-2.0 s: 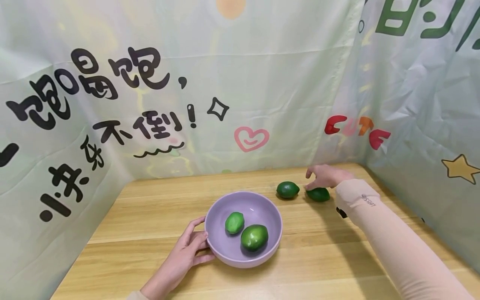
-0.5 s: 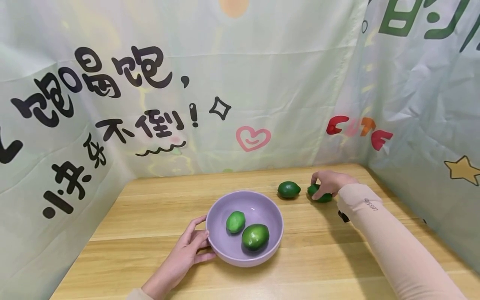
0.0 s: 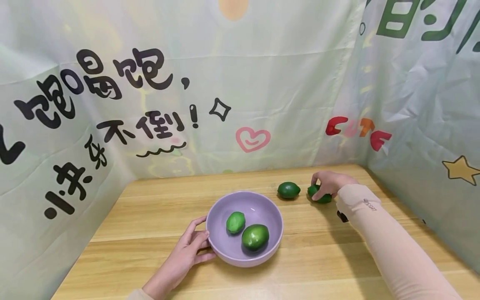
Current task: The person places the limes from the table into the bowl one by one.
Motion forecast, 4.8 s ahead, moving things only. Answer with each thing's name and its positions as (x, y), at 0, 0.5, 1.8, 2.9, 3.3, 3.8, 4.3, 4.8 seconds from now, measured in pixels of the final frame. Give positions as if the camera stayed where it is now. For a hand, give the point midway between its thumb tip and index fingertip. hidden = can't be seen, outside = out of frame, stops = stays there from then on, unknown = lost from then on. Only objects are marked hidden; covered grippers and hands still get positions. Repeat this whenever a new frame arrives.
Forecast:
large dark green lime: (319, 194) (320, 194) (321, 194) (320, 193) (321, 194) (322, 193) (321, 188) (317, 184)
right hand: (318, 195) (319, 194) (319, 193) (320, 193) (320, 194) (321, 193) (321, 190) (316, 185)

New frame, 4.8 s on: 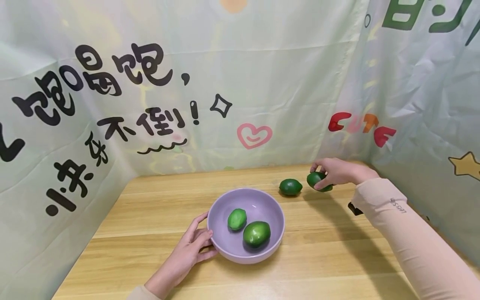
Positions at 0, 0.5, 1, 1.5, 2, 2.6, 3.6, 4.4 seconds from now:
large dark green lime: (319, 182) (311, 178) (300, 179) (288, 181) (274, 186) (254, 197) (239, 215) (235, 226)
right hand: (318, 182) (309, 179) (298, 181) (286, 185) (273, 190) (253, 202) (238, 221) (233, 231)

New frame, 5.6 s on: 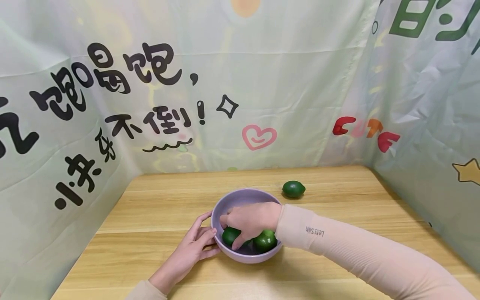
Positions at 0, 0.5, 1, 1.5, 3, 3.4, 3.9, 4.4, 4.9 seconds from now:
right hand: (234, 243) (234, 246) (234, 247) (234, 247) (238, 218) (244, 208) (254, 196) (265, 188) (276, 183)

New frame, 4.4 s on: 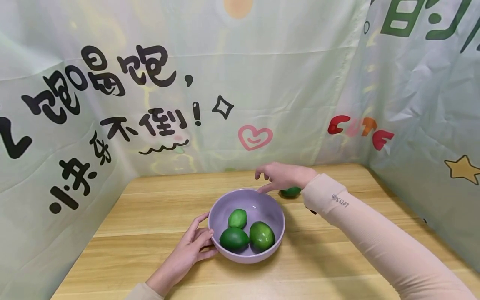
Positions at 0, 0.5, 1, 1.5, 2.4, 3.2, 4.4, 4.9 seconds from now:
right hand: (261, 188) (272, 183) (281, 181) (284, 182) (287, 188) (287, 189) (289, 187) (288, 186)

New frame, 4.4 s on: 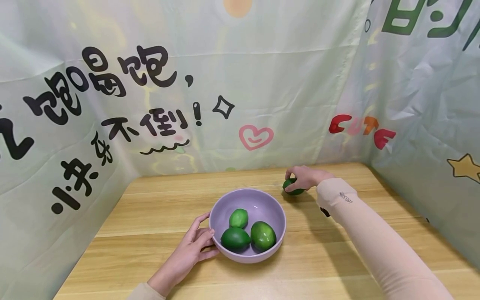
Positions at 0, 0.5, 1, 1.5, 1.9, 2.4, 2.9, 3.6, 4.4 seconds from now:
dark green lime: (293, 187) (292, 185) (289, 184) (284, 183) (280, 181) (276, 181) (271, 183) (263, 187) (256, 198)
right hand: (290, 187) (289, 185) (285, 184) (281, 184) (277, 182) (273, 183) (269, 185) (261, 191) (255, 202)

